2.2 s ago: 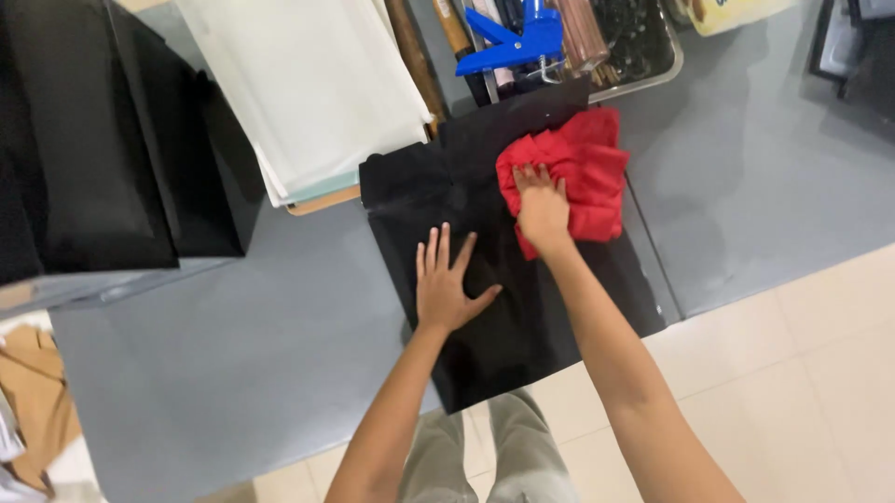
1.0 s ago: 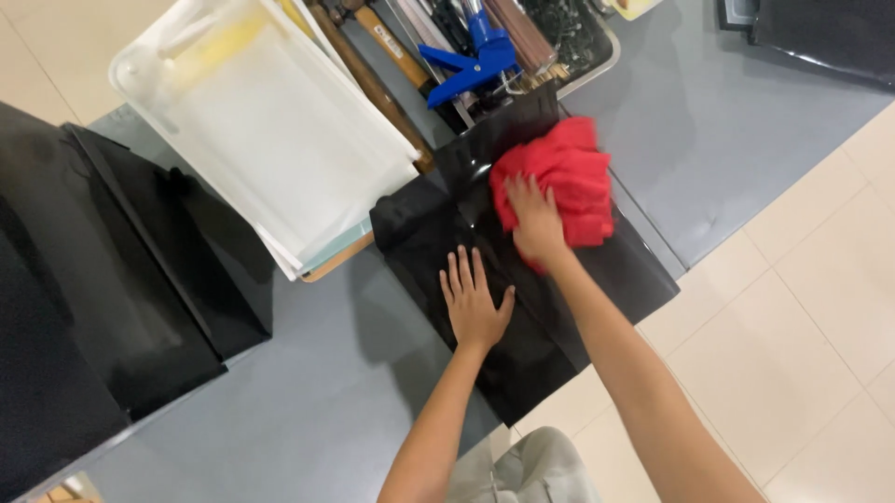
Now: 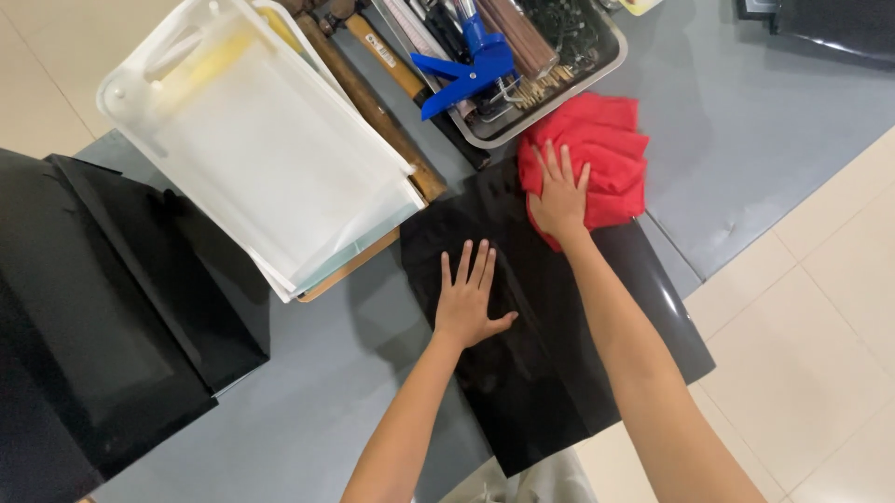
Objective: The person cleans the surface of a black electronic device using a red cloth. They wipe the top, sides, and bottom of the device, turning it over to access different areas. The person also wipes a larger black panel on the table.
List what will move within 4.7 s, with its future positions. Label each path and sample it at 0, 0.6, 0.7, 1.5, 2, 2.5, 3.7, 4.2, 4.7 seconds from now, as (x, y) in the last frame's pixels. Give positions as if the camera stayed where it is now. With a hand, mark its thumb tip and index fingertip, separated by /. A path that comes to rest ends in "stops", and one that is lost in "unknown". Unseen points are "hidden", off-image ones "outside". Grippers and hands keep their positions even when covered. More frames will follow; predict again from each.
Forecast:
red cloth: (587, 161) (571, 173) (561, 198) (581, 265) (645, 219) (643, 209) (604, 231) (603, 271) (644, 222)
glossy black foldable plastic panel: (554, 296) (557, 299) (556, 299) (552, 302) (548, 294) (546, 292) (508, 244) (496, 243) (496, 245)
left hand: (515, 317)/(490, 249) (518, 317)/(488, 249) (518, 319)/(487, 250) (520, 325)/(509, 259) (515, 305)/(486, 244) (453, 289)/(431, 264) (527, 302)/(498, 264) (533, 309)/(498, 264) (537, 305)/(494, 267)
right hand: (529, 198)/(535, 150) (510, 209)/(517, 160) (510, 251)/(504, 201) (534, 312)/(525, 263) (587, 238)/(600, 203) (610, 229)/(610, 207) (543, 270)/(537, 230) (560, 325)/(533, 278) (582, 248)/(581, 203)

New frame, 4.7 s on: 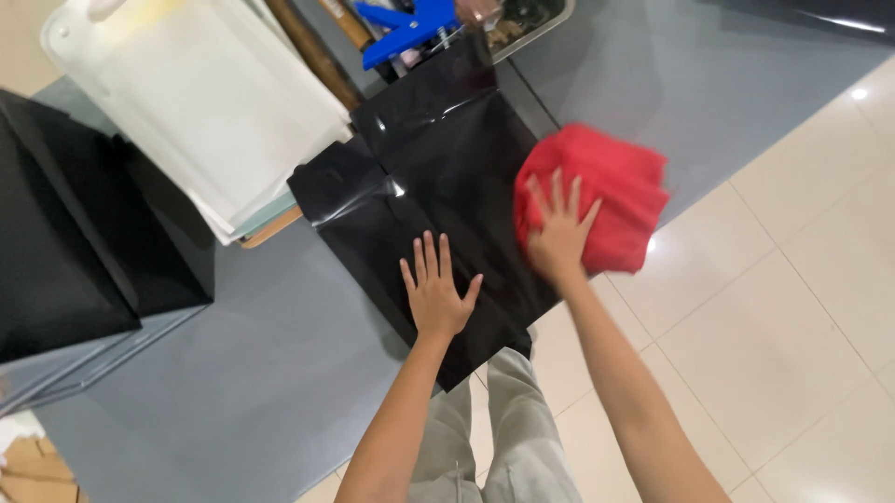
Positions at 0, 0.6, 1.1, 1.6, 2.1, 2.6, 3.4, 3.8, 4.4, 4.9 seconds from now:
red cloth: (593, 198) (618, 192) (533, 223) (506, 183) (479, 175) (462, 184) (471, 182) (448, 174) (530, 216) (548, 236)
glossy black foldable plastic panel: (439, 210) (445, 208) (517, 199) (512, 193) (514, 191) (508, 194) (534, 237) (533, 233) (528, 221) (534, 212)
left hand: (481, 274)/(441, 234) (485, 279)/(440, 235) (486, 277)/(431, 233) (470, 310)/(424, 248) (471, 310)/(424, 246) (468, 312)/(425, 248) (457, 308)/(417, 243) (460, 305)/(419, 239) (461, 302)/(414, 237) (458, 252)/(442, 229)
right hand: (533, 222)/(532, 176) (559, 201)/(565, 156) (509, 242)/(504, 208) (495, 193)/(488, 152) (467, 188)/(453, 153) (451, 198)/(438, 165) (463, 195)/(454, 155) (440, 185)/(418, 153) (527, 220)/(520, 180) (536, 242)/(534, 200)

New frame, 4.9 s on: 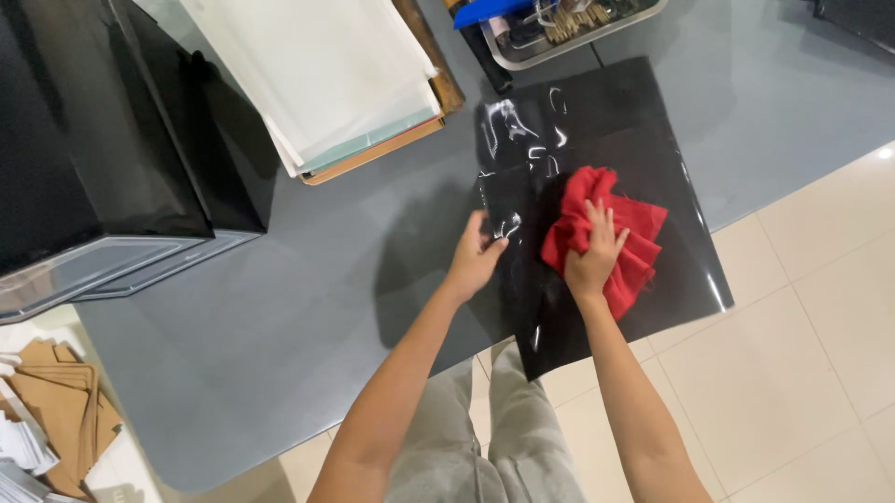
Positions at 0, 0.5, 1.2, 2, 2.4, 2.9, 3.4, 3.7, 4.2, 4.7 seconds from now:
red cloth: (603, 238) (524, 223) (566, 207) (663, 207) (677, 178) (851, 177) stops
glossy black foldable plastic panel: (594, 212) (539, 162) (543, 159) (536, 161) (532, 173) (538, 172) (501, 125) (538, 123) (668, 126) (763, 88)
left hand: (506, 239)/(494, 215) (442, 178)/(428, 155) (446, 211)/(443, 179) (448, 216)/(445, 182) (447, 198)/(432, 185) (462, 201)/(453, 189) (464, 202)/(447, 211) (508, 244)/(498, 222) (590, 141)/(627, 51) (572, 105)/(602, 82)
right hand: (579, 245)/(588, 203) (492, 252)/(486, 196) (539, 226)/(541, 177) (631, 212)/(658, 171) (671, 192)/(692, 154) (631, 102)/(648, 50) (577, 3)/outside (578, 14)/outside (741, 87)/(733, 85) outside

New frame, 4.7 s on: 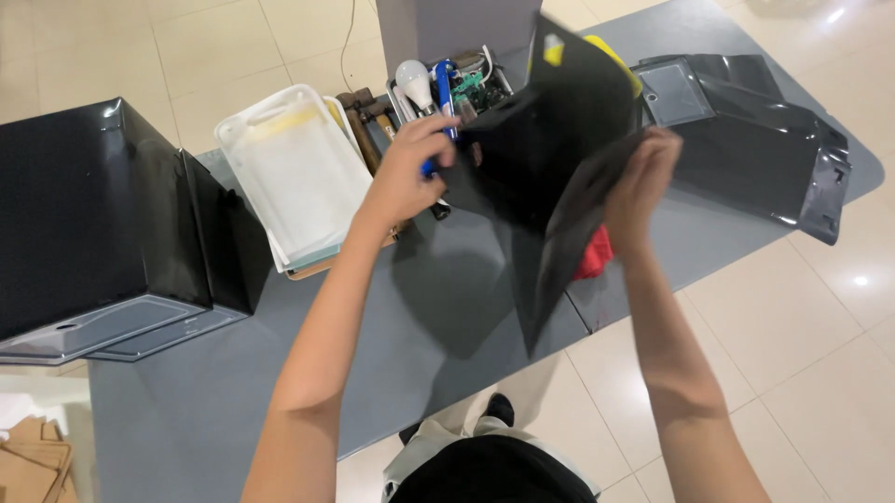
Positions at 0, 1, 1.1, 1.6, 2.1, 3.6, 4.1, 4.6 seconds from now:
glossy black foldable plastic panel: (552, 175) (450, 301) (464, 293) (507, 242) (503, 204) (448, 260) (458, 260) (474, 282)
left hand: (435, 181)/(442, 167) (396, 223)/(400, 205) (409, 222)/(416, 209) (370, 167)/(352, 143) (398, 249)/(417, 233) (459, 243)/(462, 225) (426, 220)/(445, 218) (384, 244)/(406, 255)
right hand: (645, 144)/(641, 147) (524, 220)/(539, 175) (535, 217)/(546, 179) (574, 200)/(576, 201) (584, 183)/(581, 184) (483, 232)/(480, 216) (495, 245)/(501, 220) (475, 271)/(492, 245)

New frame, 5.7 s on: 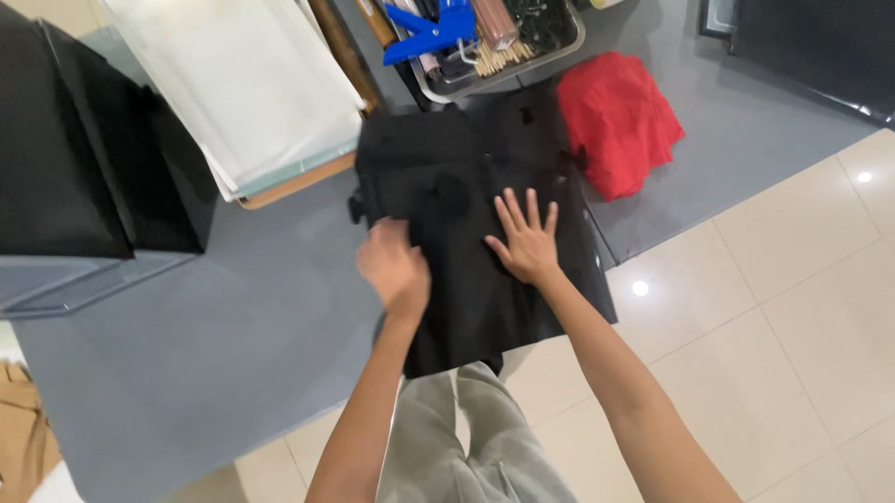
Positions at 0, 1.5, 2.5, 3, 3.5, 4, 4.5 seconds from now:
red cloth: (618, 122) (520, 235) (538, 196) (516, 267) (570, 257) (679, 228) (498, 244)
glossy black foldable plastic panel: (480, 231) (450, 257) (442, 260) (440, 237) (431, 232) (509, 211) (506, 215)
left hand: (417, 248)/(396, 225) (481, 251)/(456, 215) (465, 253)/(444, 221) (471, 283)/(454, 229) (473, 277)/(454, 229) (464, 294)/(454, 242) (463, 299)/(438, 242)
right hand: (489, 238)/(500, 198) (491, 267)/(483, 237) (514, 202)/(524, 171) (493, 289)/(499, 255) (555, 254)/(584, 237) (681, 226)/(689, 224) (466, 257)/(490, 215)

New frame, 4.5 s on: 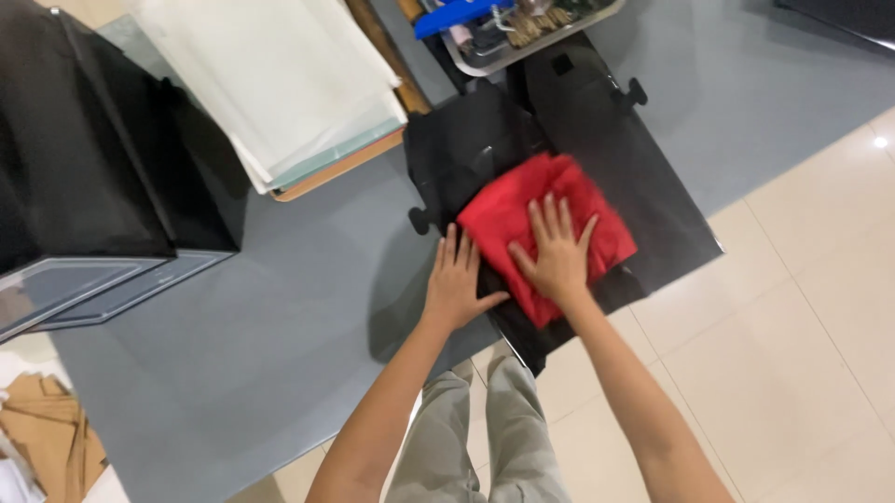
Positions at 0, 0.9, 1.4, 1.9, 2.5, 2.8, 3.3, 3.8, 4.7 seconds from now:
red cloth: (545, 233) (502, 172) (544, 252) (546, 261) (528, 202) (505, 217) (654, 236) (695, 228) (626, 213)
glossy black foldable plastic panel: (552, 203) (568, 198) (561, 191) (559, 190) (558, 208) (545, 215) (610, 250) (583, 212) (569, 199)
left hand: (509, 292)/(480, 234) (478, 272)/(473, 244) (472, 279)/(465, 245) (476, 291)/(465, 245) (467, 271)/(452, 235) (445, 243)/(445, 236) (546, 304)/(572, 238) (618, 261)/(602, 197) (574, 240)/(556, 195)
right hand: (511, 249)/(535, 203) (471, 186)/(462, 155) (507, 262)/(514, 225) (494, 291)/(517, 243) (483, 217)/(494, 182) (493, 222)/(492, 196) (633, 252)/(675, 190) (699, 204)/(707, 190) (589, 239)/(604, 191)

